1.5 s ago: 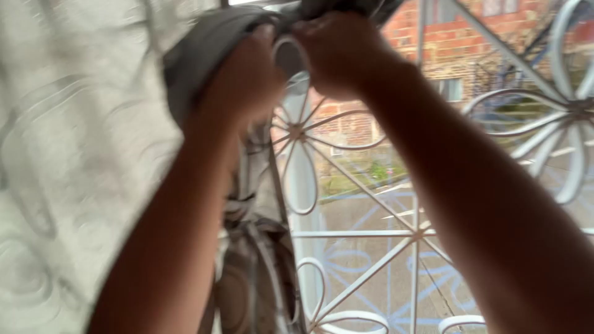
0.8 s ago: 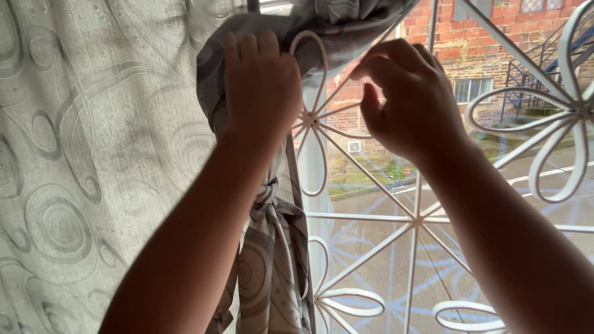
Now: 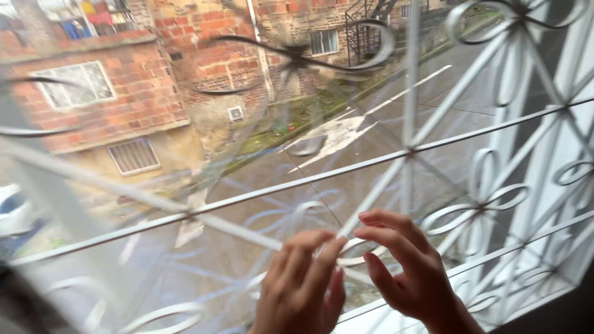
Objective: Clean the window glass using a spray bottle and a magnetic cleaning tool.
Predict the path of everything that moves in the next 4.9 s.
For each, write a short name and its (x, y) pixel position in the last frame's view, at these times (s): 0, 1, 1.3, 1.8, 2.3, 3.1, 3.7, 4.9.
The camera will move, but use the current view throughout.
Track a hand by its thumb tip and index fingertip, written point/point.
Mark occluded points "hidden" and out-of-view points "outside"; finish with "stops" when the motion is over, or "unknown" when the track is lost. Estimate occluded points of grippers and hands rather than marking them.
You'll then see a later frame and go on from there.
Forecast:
white-framed hinged window pane: (562, 130) (562, 130) (562, 130) (538, 96) (504, 110) outside stops
left hand: (336, 274)/(339, 241) outside (593, 104)/(578, 93) (533, 109)/(523, 102) (501, 92)/(483, 85) outside/(579, 287) outside unknown
right hand: (366, 253)/(362, 233) (573, 110)/(576, 85) (550, 116)/(538, 115) (555, 95)/(547, 68) outside (575, 287)/(555, 271) outside outside

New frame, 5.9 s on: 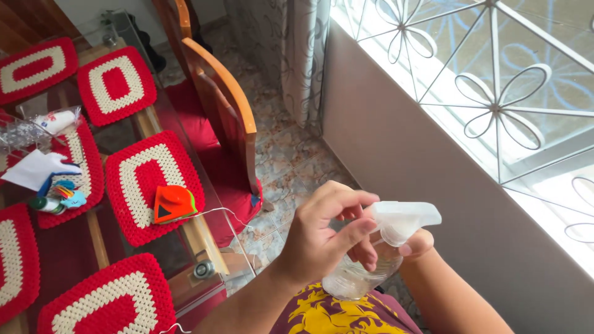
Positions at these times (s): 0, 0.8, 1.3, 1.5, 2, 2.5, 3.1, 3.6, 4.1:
clear plastic spray bottle: (376, 255) (426, 228) (588, 138) outside (503, 42) (480, 37) (485, 78) (502, 58) (496, 30)
left hand: (373, 221)/(371, 201) (400, 190)/(391, 188) (442, 179)/(432, 176) (454, 178)/(442, 176) (402, 122)/(399, 127) (398, 114)/(396, 120) (416, 85)/(414, 92) (422, 88)/(421, 94) (422, 86)/(421, 93)
right hand: (409, 249)/(364, 235) (412, 252)/(367, 223) (536, 134)/(538, 126) (534, 115)/(551, 92) (476, 72)/(499, 53) (460, 79)/(473, 70) (480, 110)/(493, 98) (485, 97)/(503, 82) (478, 69)/(495, 55)

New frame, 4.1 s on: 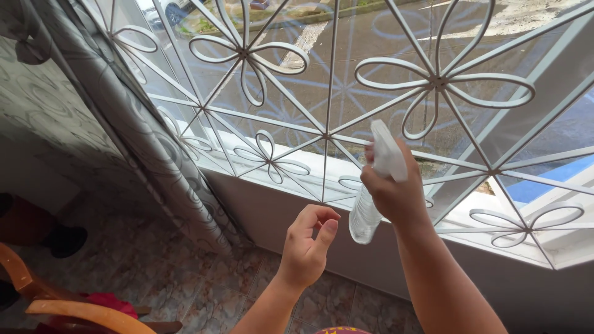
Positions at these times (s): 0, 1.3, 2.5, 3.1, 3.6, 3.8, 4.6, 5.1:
clear plastic spray bottle: (376, 190) (375, 196) (374, 218) (406, 173) (527, 160) (576, 89) outside (284, 162)
left hand: (334, 222)/(335, 218) (333, 220)/(334, 216) (333, 200)/(330, 231) (334, 215)/(326, 241) (381, 222)/(364, 240) (394, 211)/(375, 223) (296, 155)/(283, 170) (306, 220)/(291, 230)
right hand: (368, 168)/(371, 148) (368, 177)/(369, 169) (370, 207)/(373, 191) (399, 154)/(405, 140) (547, 129)/(576, 100) (593, 28)/outside outside (260, 149)/(265, 134)

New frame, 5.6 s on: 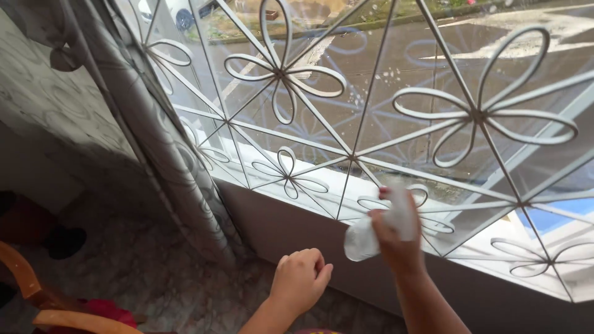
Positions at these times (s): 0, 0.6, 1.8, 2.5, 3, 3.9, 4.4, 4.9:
clear plastic spray bottle: (379, 227) (424, 250) outside outside outside outside outside outside
left hand: (330, 267)/(318, 272) (345, 280)/(332, 284) (471, 313)/(455, 307) (489, 295)/(474, 291) (504, 301)/(479, 282) outside outside outside
right hand: (374, 211)/(381, 193) (424, 229)/(429, 223) outside (591, 263)/outside outside outside outside outside

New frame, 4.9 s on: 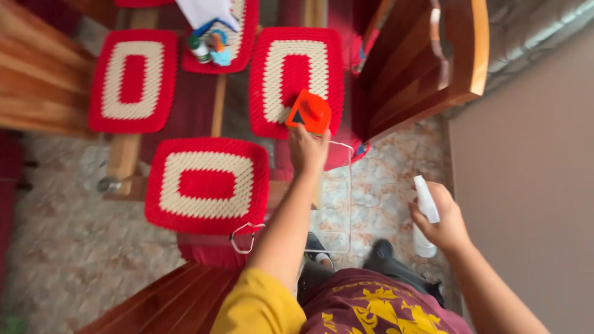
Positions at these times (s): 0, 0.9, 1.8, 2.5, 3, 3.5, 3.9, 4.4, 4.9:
clear plastic spray bottle: (425, 221) (352, 159) (350, 169) stops
orange-green magnetic cleaner half with knob: (310, 111) (236, 187) (290, 235) (437, 267) (430, 249) (245, 191) (240, 198) (228, 191) (241, 191)
orange-green magnetic cleaner half with string: (308, 118) (251, 186) (312, 232) (446, 250) (528, 233) (458, 209) (455, 218) (441, 223) (444, 217)
left hand: (328, 130)/(303, 125) (225, 195)/(228, 177) (280, 233)/(285, 212) (412, 255)/(412, 222) (385, 228)/(398, 202) (215, 184)/(222, 164) (215, 190)/(235, 179) (206, 186)/(209, 189) (272, 202)/(276, 208)
right hand: (412, 208)/(417, 187) (349, 168)/(351, 150) (357, 192)/(373, 139) (460, 269)/(435, 190) outside/(523, 175) (507, 204)/(449, 173) (496, 217)/(453, 194) (480, 218)/(440, 196) (486, 215)/(447, 186)

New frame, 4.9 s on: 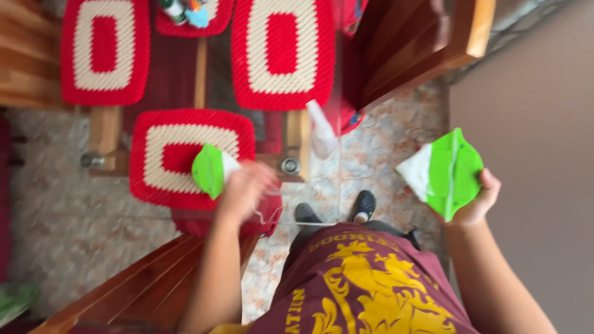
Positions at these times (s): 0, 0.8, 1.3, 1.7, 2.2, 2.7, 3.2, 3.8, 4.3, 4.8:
clear plastic spray bottle: (321, 132) (321, 132) (306, 134) (345, 120) outside outside outside outside outside outside
orange-green magnetic cleaner half with string: (443, 174) (387, 198) (371, 219) (362, 221) (456, 175) (508, 200) (513, 205) (522, 203) (494, 223) (505, 234)
left hand: (264, 174)/(270, 179) (363, 200)/(366, 185) (350, 221)/(352, 205) (350, 232)/(346, 204) (438, 196)/(442, 155) (485, 219)/(492, 177) (493, 224)/(499, 180) (499, 224)/(506, 179) (477, 231)/(487, 196) (488, 239)/(501, 210)
right hand: (488, 168)/(446, 140) (434, 136)/(423, 114) (315, 160)/(313, 101) (340, 119)/(348, 81) (509, 262)/(521, 222) (506, 262)/(519, 248) (512, 260)/(524, 244) (509, 266)/(517, 248) (567, 284)/(559, 236) (576, 284)/(570, 243)

